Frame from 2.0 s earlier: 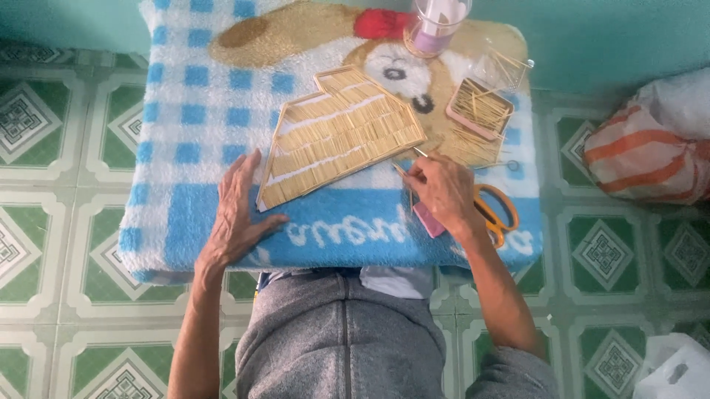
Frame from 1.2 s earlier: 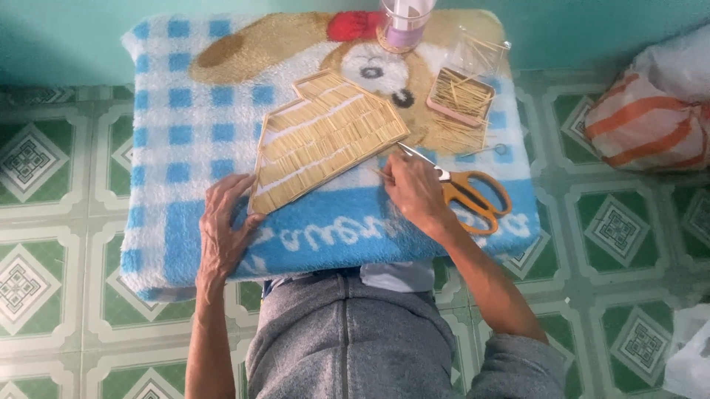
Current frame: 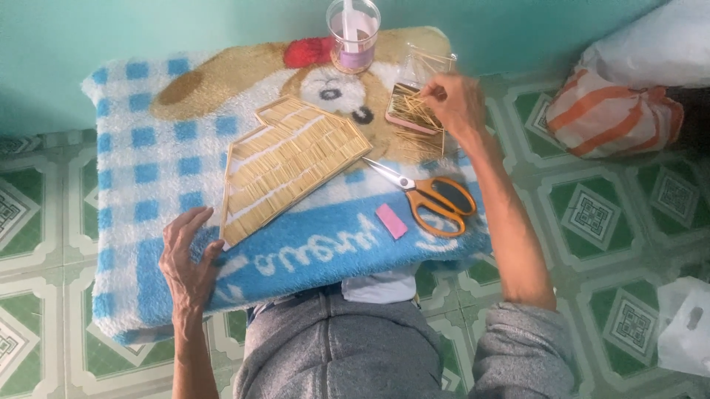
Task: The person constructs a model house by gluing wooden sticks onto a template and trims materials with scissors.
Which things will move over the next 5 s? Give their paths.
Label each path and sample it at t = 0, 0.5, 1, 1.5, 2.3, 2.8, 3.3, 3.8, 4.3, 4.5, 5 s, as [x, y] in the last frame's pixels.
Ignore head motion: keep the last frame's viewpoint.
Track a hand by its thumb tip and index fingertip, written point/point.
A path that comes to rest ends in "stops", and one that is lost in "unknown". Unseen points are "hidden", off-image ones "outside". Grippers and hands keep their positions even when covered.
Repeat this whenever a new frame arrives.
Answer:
small pink block: [390, 221] [390, 221] [390, 221] [380, 224] [362, 238] [349, 259] [343, 262] [371, 274] [372, 271] [374, 270] [358, 262]
thin wooden stick: [425, 96] [396, 144] [363, 197] [325, 259] [333, 267] [334, 265] [333, 269] [312, 265] [313, 271] [326, 276] [333, 267]
left hand: [229, 241]/[209, 212] [225, 242]/[209, 241] [340, 275]/[348, 271] [332, 275]/[331, 249] [339, 288]/[335, 258] [330, 288]/[338, 255] [340, 289]/[342, 259] [319, 277]/[315, 269] [319, 280]/[313, 274] [326, 282]/[320, 277] [330, 279]/[334, 261]
right hand: [425, 97]/[424, 96] [426, 104]/[431, 121] [337, 275]/[354, 279] [381, 232]/[373, 222] [368, 251]/[360, 240] [362, 273]/[348, 270] [347, 266]/[341, 262] [371, 301]/[358, 268] [371, 291]/[358, 263] [371, 289]/[361, 261] [356, 274]/[355, 255]

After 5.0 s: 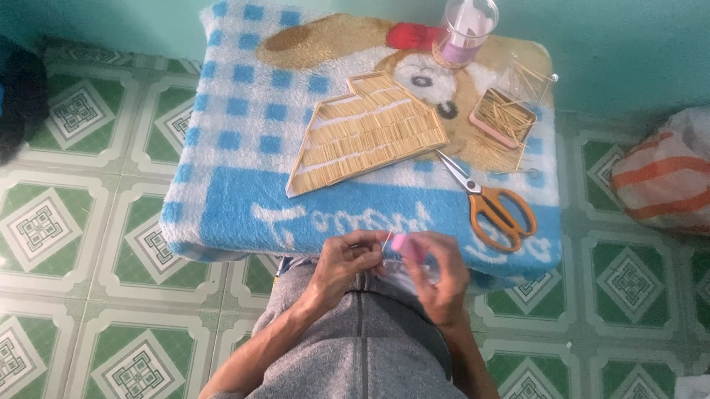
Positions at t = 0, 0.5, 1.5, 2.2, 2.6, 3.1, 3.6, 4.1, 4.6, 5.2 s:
small pink block: [407, 246] [402, 237] [420, 209] stops
thin wooden stick: [385, 242] [385, 248] [305, 222] [291, 199] [293, 198] [293, 198] stops
left hand: [380, 252]/[387, 237] [385, 259]/[388, 242] [296, 224]/[298, 224] [276, 209]/[269, 197] stops
right hand: [407, 254]/[414, 235] [410, 247]/[407, 236] [300, 220]/[305, 220] [292, 193]/[298, 192] [292, 190]/[299, 192] [293, 192]/[295, 188] [296, 193]/[296, 178] [324, 185]/[326, 178] [317, 184]/[321, 181] [314, 185]/[317, 179]

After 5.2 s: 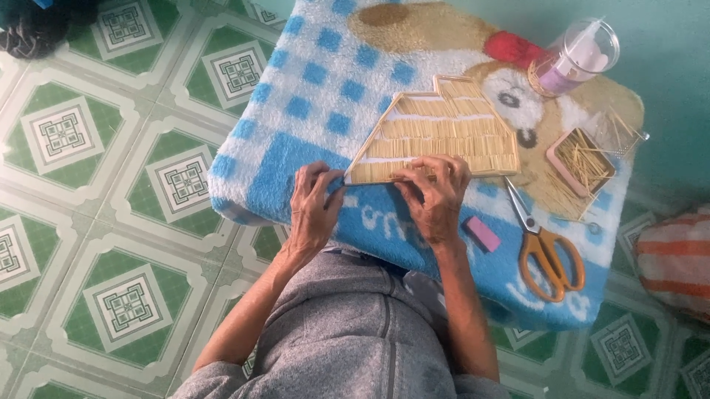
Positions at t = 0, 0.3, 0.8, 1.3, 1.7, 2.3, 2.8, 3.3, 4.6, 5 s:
left hand: [344, 185]/[344, 173] [343, 184]/[342, 172] [354, 188]/[341, 167] [355, 186]/[345, 170] [348, 181]/[342, 171] [342, 180]/[345, 172] [340, 178]/[344, 170] [341, 179]/[344, 172] [553, 201]/[541, 197] [552, 200]/[541, 197]
right hand: [392, 178]/[397, 174] [440, 176]/[448, 177] [556, 188]/[560, 195] [571, 186]/[573, 190] [570, 181]/[569, 187] [575, 182]/[574, 187] [579, 188]/[579, 191] [595, 168]/[595, 161] [552, 207]/[552, 205] [552, 206]/[553, 207]

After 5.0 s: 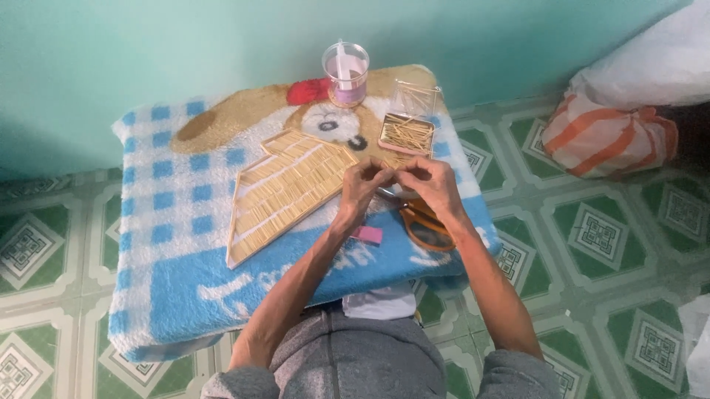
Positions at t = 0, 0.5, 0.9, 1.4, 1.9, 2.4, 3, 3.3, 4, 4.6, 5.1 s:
right hand: [395, 176]/[399, 176] [391, 174]/[395, 168] [399, 165]/[401, 163] [404, 159]/[406, 158] [397, 177]/[400, 175] [397, 171]/[397, 170] [404, 162]/[405, 163] [396, 167]/[398, 167] [414, 133]/[418, 134] [392, 172]/[396, 166] [401, 163]/[404, 162]

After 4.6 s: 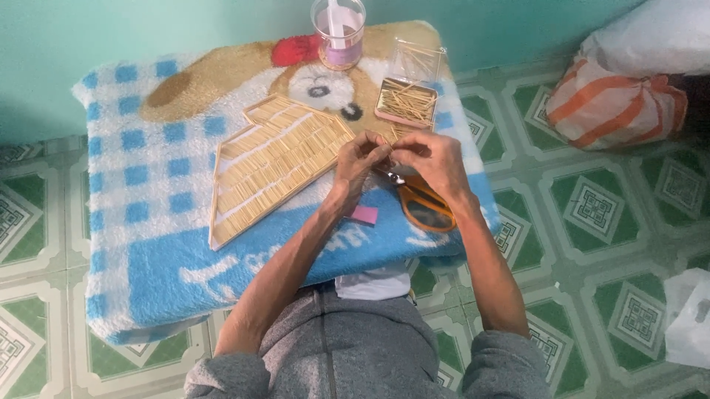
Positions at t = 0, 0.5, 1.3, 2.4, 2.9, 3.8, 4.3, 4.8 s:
small pink block: [364, 214] [364, 214] [364, 214] [364, 214] [364, 214] [339, 241] [334, 248] [331, 256]
orange-handled scissors: [407, 191] [407, 191] [407, 191] [407, 191] [415, 204] [406, 200] stops
thin wooden stick: [387, 142] [391, 146] [380, 133] [372, 126] [350, 161] [324, 268] [318, 271] [318, 271]
left hand: [392, 148]/[385, 146] [390, 145]/[385, 146] [385, 142]/[383, 135] [376, 137]/[374, 132] [354, 165]/[352, 160] [326, 290]/[326, 256] [322, 295]/[321, 260] [321, 291]/[323, 262]
right hand: [391, 155]/[396, 149] [401, 146]/[404, 145] [418, 134]/[415, 128] [427, 193]/[434, 184] [432, 225]/[437, 211] [354, 238]/[344, 234] [354, 248]/[346, 240] [352, 254]/[343, 252]

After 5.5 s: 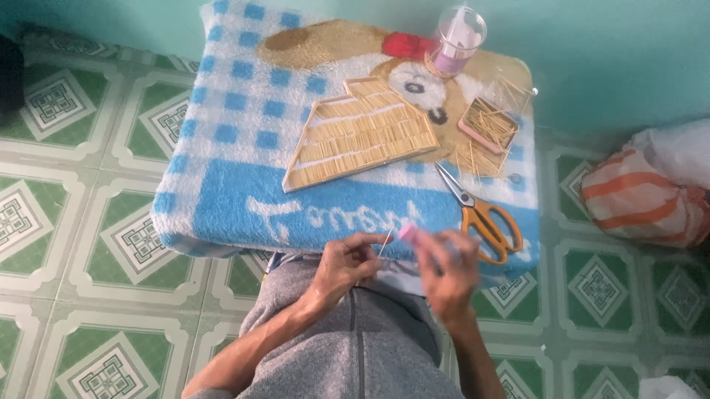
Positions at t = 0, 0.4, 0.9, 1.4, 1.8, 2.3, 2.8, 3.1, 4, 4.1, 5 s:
house-shaped stick panel: [359, 133] [359, 133] [359, 133] [359, 133] [359, 133] [359, 133] [357, 137] [358, 149] [366, 164] stops
small pink block: [409, 233] [413, 228] [415, 225] [401, 217] [432, 170] [448, 148] [446, 144] [435, 178] [446, 214] [446, 214] [415, 212]
thin wooden stick: [385, 244] [389, 246] [385, 244] [380, 232] hidden hidden hidden [265, 177] [272, 180] [272, 181] hidden
left hand: [384, 266]/[386, 239] [385, 265]/[391, 242] [381, 262]/[391, 240] [375, 252]/[383, 228] [307, 211]/[305, 205] [282, 199]/[284, 191] [274, 195]/[275, 190] [262, 187]/[261, 181] [267, 189]/[269, 181] [266, 190]/[268, 181] [313, 212]/[316, 201]
right hand: [419, 241]/[422, 234] [419, 233]/[419, 225] [418, 233]/[426, 220] [407, 229]/[413, 214] [427, 179]/[442, 161] [442, 158]/[452, 147] [439, 151]/[447, 142] [431, 192]/[441, 174] [438, 224]/[453, 211] [438, 227]/[455, 212] [414, 221]/[432, 199]

